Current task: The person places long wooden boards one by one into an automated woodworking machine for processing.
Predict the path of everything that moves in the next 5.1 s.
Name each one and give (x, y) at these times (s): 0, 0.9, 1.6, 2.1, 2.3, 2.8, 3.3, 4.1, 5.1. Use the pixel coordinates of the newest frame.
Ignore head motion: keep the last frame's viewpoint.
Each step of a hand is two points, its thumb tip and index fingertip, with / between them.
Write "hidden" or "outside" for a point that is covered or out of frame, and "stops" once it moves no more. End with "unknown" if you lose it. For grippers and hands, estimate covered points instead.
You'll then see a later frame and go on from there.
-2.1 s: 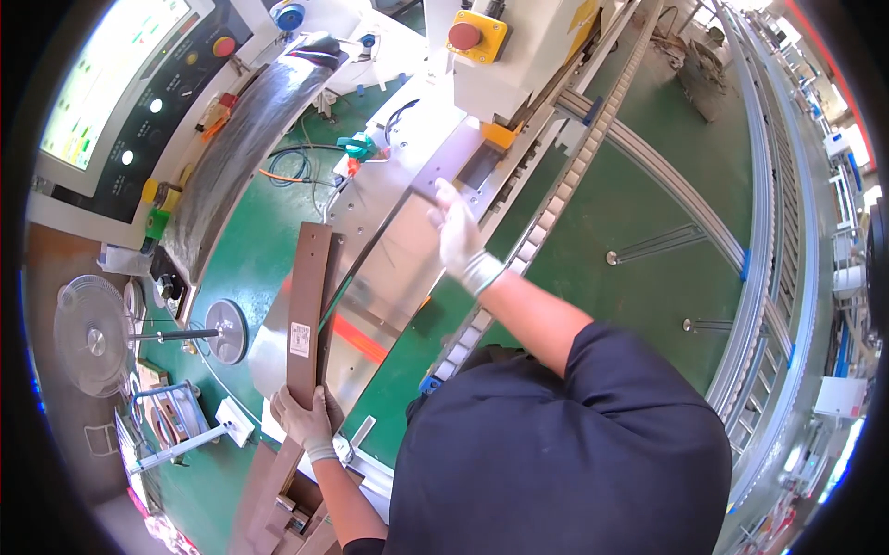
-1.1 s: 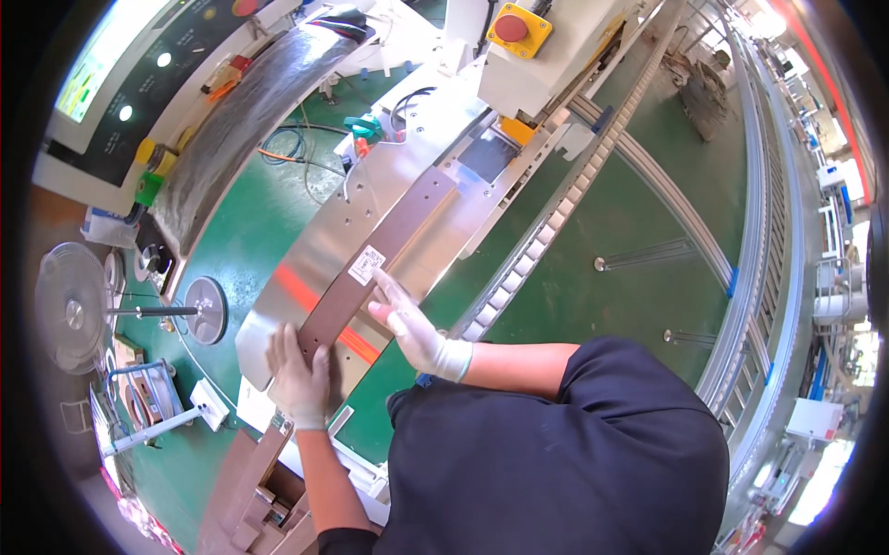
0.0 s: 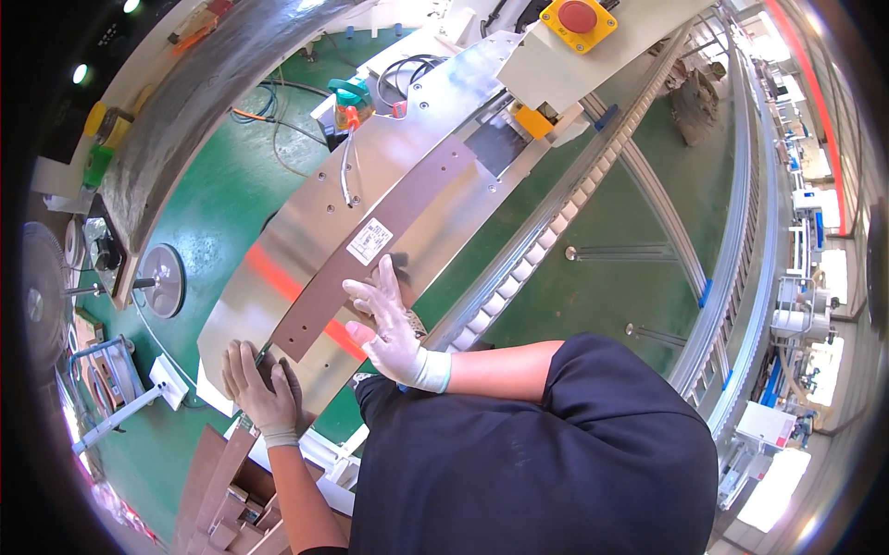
short brown board with white label: (369, 240) (368, 244) (371, 240) (370, 236) (387, 221) (478, 136) hidden hidden hidden
left hand: (272, 369)/(243, 345) (596, 457)/(588, 447) (614, 457)/(623, 432) (389, 469)/(376, 427) (300, 399)/(264, 377) (303, 394)/(270, 377) (308, 391)/(277, 378) outside (280, 549)/(250, 540)
right hand: (348, 325)/(345, 287) (374, 309)/(382, 253) (369, 309)/(367, 266) (357, 320)/(353, 278) (371, 293)/(381, 241) (487, 148)/(483, 131) (468, 153)/(458, 141) (292, 396)/(280, 390) (333, 494)/(296, 485)

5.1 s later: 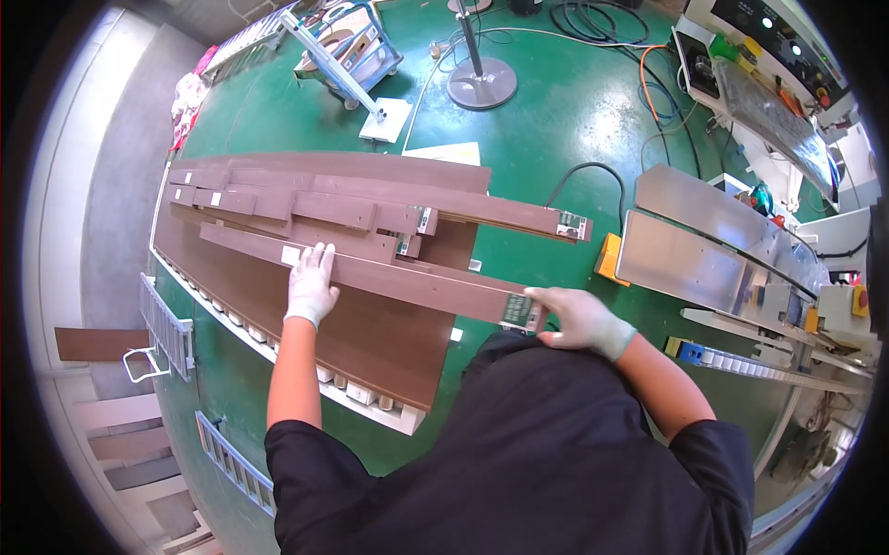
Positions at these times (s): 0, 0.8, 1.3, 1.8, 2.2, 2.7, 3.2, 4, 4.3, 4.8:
long brown board with green end sticker: (358, 272) (610, 271) (662, 239) (679, 240) (692, 247) (715, 252) (752, 275) (796, 285) (799, 290) (807, 295)
left hand: (332, 290)/(328, 247) (493, 286)/(506, 239) (597, 241)/(610, 205) (644, 244)/(659, 213) (662, 254)/(677, 224) (743, 281)/(754, 258) (644, 252)/(653, 220) (644, 248)/(649, 212) stops
right hand: (546, 335)/(530, 291) (733, 295)/(754, 287) (732, 269)/(754, 264) (745, 274)/(766, 267) (746, 289)/(757, 286) (791, 305)/(785, 297) (767, 301)/(765, 292) (761, 294)/(740, 275) (762, 310)/(753, 289) (785, 312)/(783, 300)

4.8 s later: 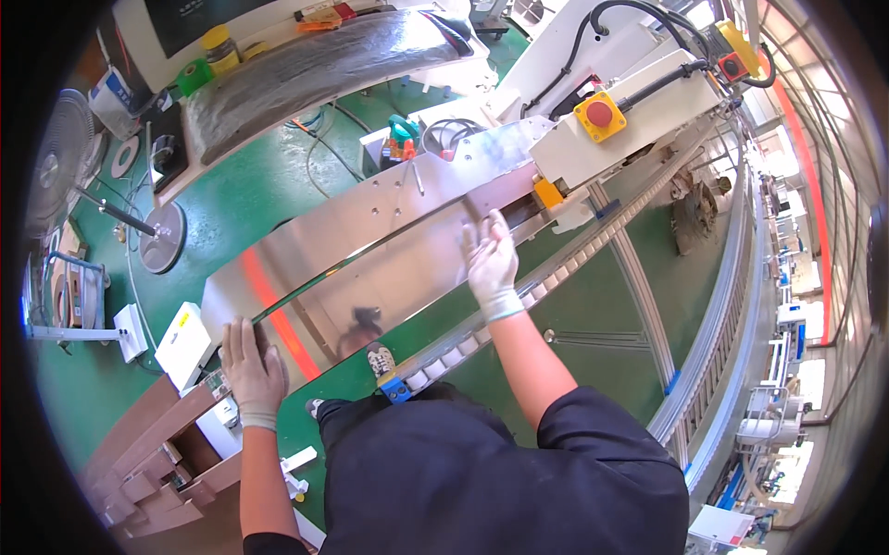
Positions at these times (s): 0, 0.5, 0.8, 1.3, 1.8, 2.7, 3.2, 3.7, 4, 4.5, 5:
long brown board with white label: hidden (152, 540) (157, 541) outside (162, 552) (244, 487) (273, 373) (293, 308) (287, 307) (335, 290) (384, 273)
left hand: (266, 354)/(246, 322) (223, 466)/(216, 458) (201, 510)/(210, 504) (237, 497)/(255, 485) (210, 511)/(228, 494) (182, 521)/(181, 503) (153, 458)/(158, 445) (155, 410)/(160, 402) (153, 408)/(159, 400) (188, 393)/(204, 393) (285, 347)/(269, 313)
right hand: (498, 226)/(492, 210) (388, 271)/(385, 276) (335, 280)/(336, 287) (254, 418)/(246, 409) (275, 465)/(273, 447) (481, 270)/(478, 255) (388, 304)/(409, 275) (350, 283)/(388, 254) (318, 304)/(342, 266) (390, 254)/(412, 225) (481, 222)/(476, 211)

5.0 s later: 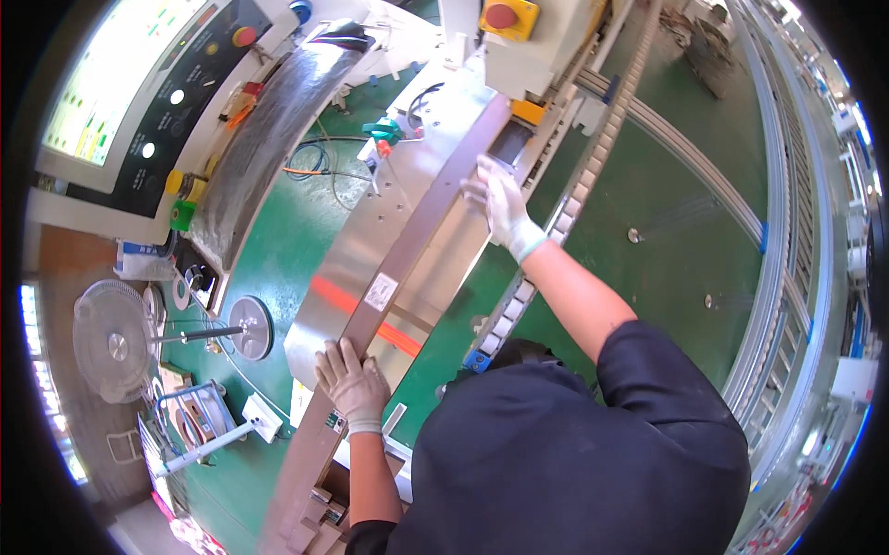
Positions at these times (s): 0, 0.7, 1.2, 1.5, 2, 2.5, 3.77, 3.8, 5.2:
long brown board with white label: (394, 269) (436, 207) (418, 243) (427, 220) (442, 195) (468, 157) hidden hidden hidden
long brown board with white label: hidden hidden hidden hidden hidden hidden outside outside (357, 540)
left hand: (369, 362)/(342, 341) (392, 363)/(361, 345) (394, 366)/(366, 350) (389, 366)/(359, 348) (389, 368)/(359, 349) (387, 372)/(357, 353) (343, 529)/(339, 536) (344, 539)/(345, 548) outside/(344, 549)
right hand: (483, 170)/(478, 161) (491, 180)/(476, 164) (440, 270)/(437, 238) (460, 221)/(462, 192) (436, 275)/(432, 243) (464, 230)/(464, 201) (409, 313)/(395, 297) (407, 313)/(394, 296) (437, 432)/(438, 411)

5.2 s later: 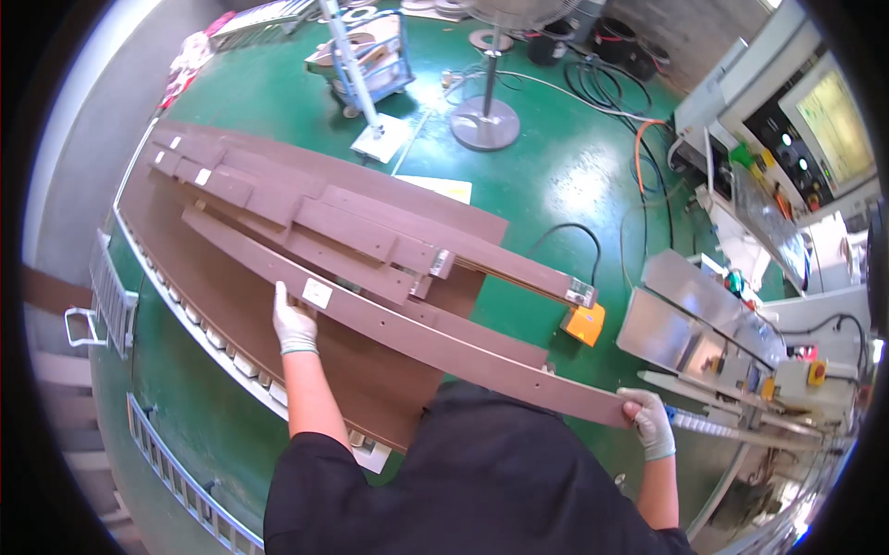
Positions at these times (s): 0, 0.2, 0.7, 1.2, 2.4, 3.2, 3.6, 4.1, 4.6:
long brown board with white label: (385, 327) (422, 332) (549, 334) (601, 297) (673, 321) (721, 345) (713, 344) (755, 351) (763, 359)
left hand: (277, 282)/(290, 277) (277, 278)/(287, 270) (265, 231)/(285, 223) (377, 208)/(395, 207) (566, 269)/(556, 284) (628, 333)/(635, 309) (626, 333)/(635, 307) (625, 330)/(633, 306) (620, 328)/(630, 303)
right hand: (622, 406)/(618, 396) (653, 383)/(650, 369) (712, 376)/(713, 374) (687, 352)/(693, 344) (731, 360)/(730, 355) (731, 372)/(733, 360) (717, 368)/(709, 348) (733, 377)/(729, 360) (738, 375)/(729, 357)

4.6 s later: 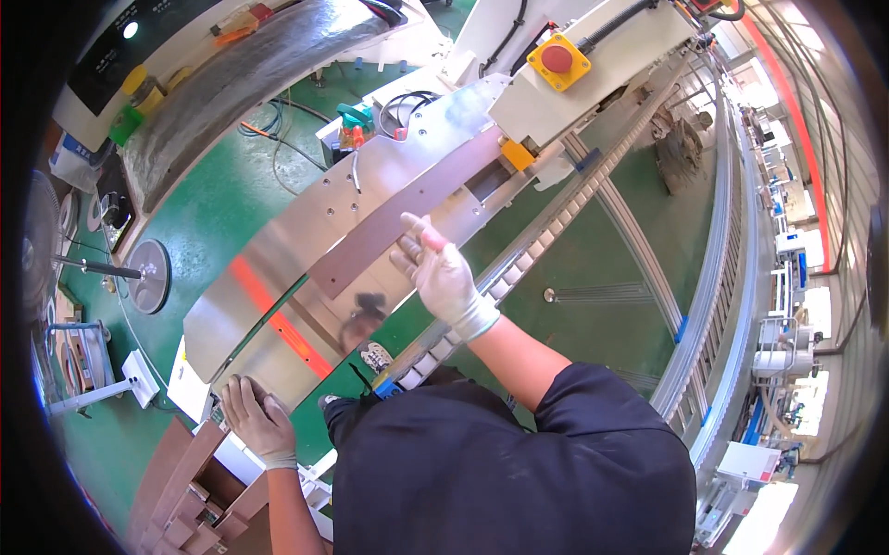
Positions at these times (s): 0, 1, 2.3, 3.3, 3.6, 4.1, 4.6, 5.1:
long brown board with green end sticker: hidden hidden outside (239, 541) (282, 521) (258, 398) (265, 327) (271, 321)
left hand: (264, 403)/(241, 380) (281, 397)/(261, 381) (253, 530)/(253, 521) (227, 550)/(223, 534) outside (184, 523)/(181, 505) (162, 462)/(166, 452) (163, 461)/(166, 450)
right hand: (430, 233)/(406, 218) (351, 270)/(345, 252) (275, 368)/(266, 355) (327, 421)/(321, 405) (404, 294)/(399, 273) (355, 305)/(367, 274) (368, 260)/(382, 231) (338, 295)/(357, 253)

